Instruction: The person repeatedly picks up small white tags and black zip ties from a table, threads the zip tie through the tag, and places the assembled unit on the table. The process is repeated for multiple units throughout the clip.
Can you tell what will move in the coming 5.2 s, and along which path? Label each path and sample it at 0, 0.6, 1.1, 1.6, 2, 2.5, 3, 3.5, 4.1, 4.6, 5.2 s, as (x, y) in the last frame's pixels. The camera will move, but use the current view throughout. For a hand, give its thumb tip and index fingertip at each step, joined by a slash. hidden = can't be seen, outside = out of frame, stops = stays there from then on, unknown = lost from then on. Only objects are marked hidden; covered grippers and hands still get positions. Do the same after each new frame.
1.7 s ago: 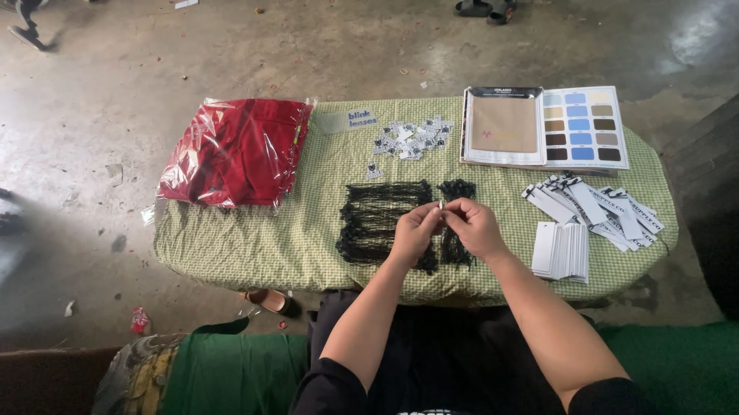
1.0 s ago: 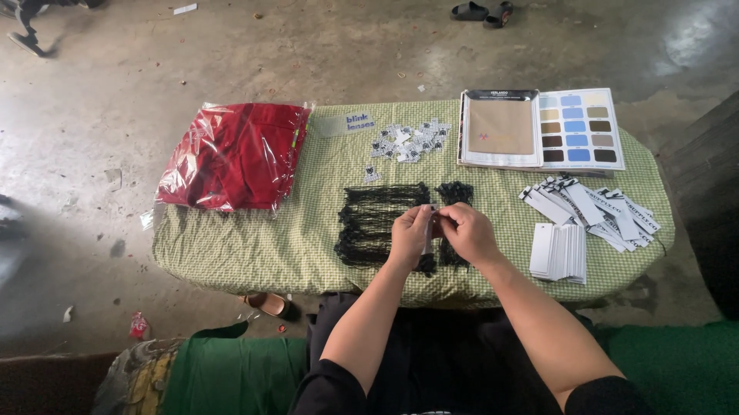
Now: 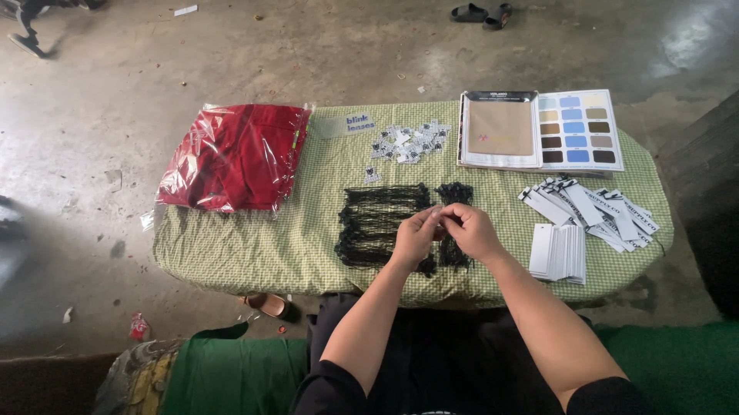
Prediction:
white hang tag with black print: (435, 227) (428, 232) (429, 234) (430, 237) (429, 235) (431, 235) hidden hidden (427, 235) (429, 240) (434, 242)
left hand: (436, 212)/(440, 211) (422, 206)/(433, 206) (428, 208)/(433, 205) (433, 214)/(440, 209) (428, 212)/(434, 209) (432, 216)/(439, 213) (440, 218)/(441, 221) (442, 222)/(441, 219) (430, 208)/(431, 212) stops
right hand: (438, 217)/(433, 216) (444, 211)/(437, 213) (445, 211)/(439, 214) (443, 213)/(440, 212) (446, 211)/(445, 211) (447, 216)/(449, 213) (448, 219)/(447, 213) (448, 218)/(448, 215) (452, 208)/(450, 205) (445, 213)/(439, 212) (440, 217)/(440, 220)

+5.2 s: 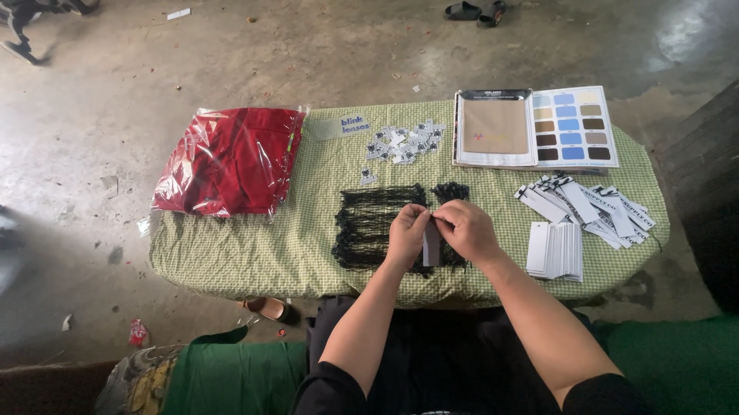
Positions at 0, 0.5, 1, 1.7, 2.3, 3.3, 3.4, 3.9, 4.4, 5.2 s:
white hang tag with black print: (431, 242) (433, 236) (436, 241) (436, 246) (430, 220) hidden hidden hidden hidden hidden
white hang tag with black print: (537, 247) (537, 247) (537, 247) (537, 247) (537, 247) (539, 245) (540, 245) (460, 239) (423, 220) (424, 223)
left hand: (423, 212)/(428, 214) (427, 214)/(429, 215) (429, 215)/(430, 217) (429, 219)/(428, 217) (419, 211)/(413, 202) (418, 216)/(416, 209) (419, 216)/(416, 210) (455, 233)/(451, 221) (428, 216)/(432, 213) (430, 217)/(435, 215)
right hand: (436, 217)/(437, 219) (436, 219)/(437, 218) (442, 216)/(442, 219) (444, 216)/(440, 218) (443, 234)/(443, 234) (535, 233)/(544, 223) (538, 231)/(544, 222) (467, 219)/(467, 215) (476, 199)/(476, 198) (468, 196)/(470, 196)

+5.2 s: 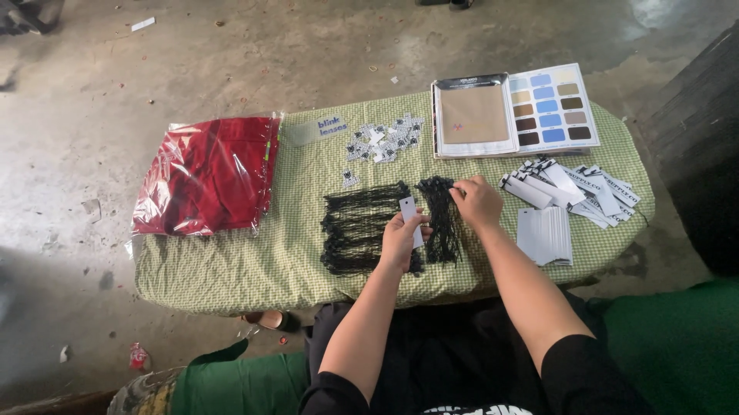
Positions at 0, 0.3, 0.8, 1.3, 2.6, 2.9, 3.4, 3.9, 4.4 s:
white hang tag with black print: (411, 222) (411, 222) (409, 222) (411, 222) (381, 215) (355, 214) (363, 213) (388, 217) (363, 216)
thin black tie string: (454, 191) (455, 188) (457, 183) (453, 185) (449, 199) (480, 169) (456, 217) (425, 197) (430, 215)
left hand: (417, 215)/(423, 212) (417, 215)/(422, 212) (416, 216)/(420, 211) (421, 217)/(422, 213) (395, 203)/(388, 205) (366, 198)/(360, 202) (372, 197)/(372, 195) (404, 203)/(406, 202) (371, 197)/(375, 200)
right hand: (454, 188)/(457, 188) (456, 182)/(457, 184) (457, 176)/(456, 177) (453, 179)/(449, 181) (457, 194)/(455, 197) (477, 167)/(476, 167) (457, 211)/(457, 219) (426, 201)/(424, 182) (434, 213)/(433, 220)

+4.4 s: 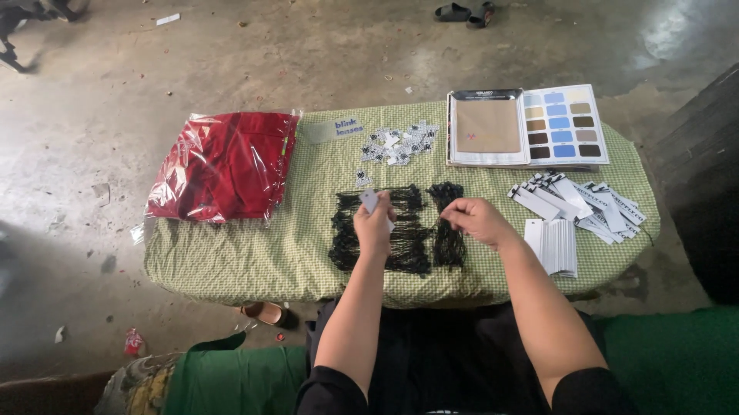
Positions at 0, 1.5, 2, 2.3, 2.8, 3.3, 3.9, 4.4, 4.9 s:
white hang tag with black print: (378, 211) (428, 220) (436, 229) (437, 237) (434, 248) (430, 234) (431, 234) (418, 219) (414, 218)
thin black tie string: (441, 217) (435, 206) (442, 210) (438, 213) (436, 224) (429, 214) (438, 213) (442, 198) (445, 194)
left hand: (385, 195)/(389, 199) (430, 216)/(429, 205) (430, 221)/(439, 207) (428, 215)/(441, 211) (440, 224)/(439, 225) (416, 202)/(418, 208) (442, 228)/(443, 221) (427, 208)/(431, 209) (422, 206)/(426, 206)
right hand: (446, 215)/(444, 222) (440, 205)/(439, 209) (442, 212)/(443, 205) (438, 215)/(438, 209) (433, 229)/(440, 224) (436, 221)/(440, 218) (433, 208)/(436, 213) (458, 190)/(457, 198) (476, 182)/(476, 188)

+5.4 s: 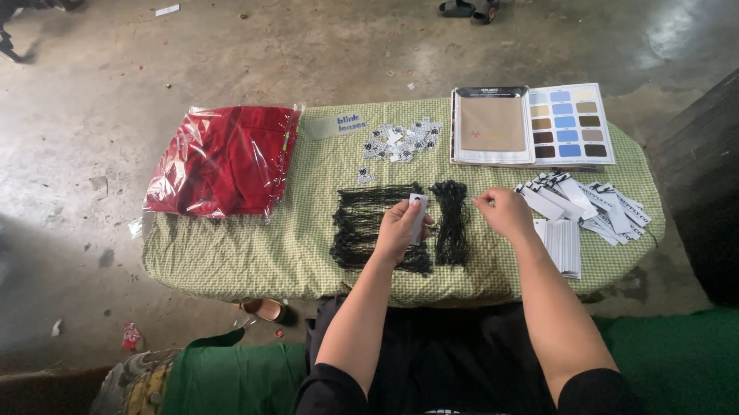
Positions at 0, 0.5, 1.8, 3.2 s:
thin black tie string: (446, 201) (433, 208) stops
left hand: (417, 200)/(428, 207) (434, 210)/(439, 220) (420, 207)/(425, 196) (427, 208)/(434, 199)
right hand: (474, 200)/(477, 203) (437, 211)/(429, 204) (440, 207)/(439, 207) (437, 210)/(437, 211)

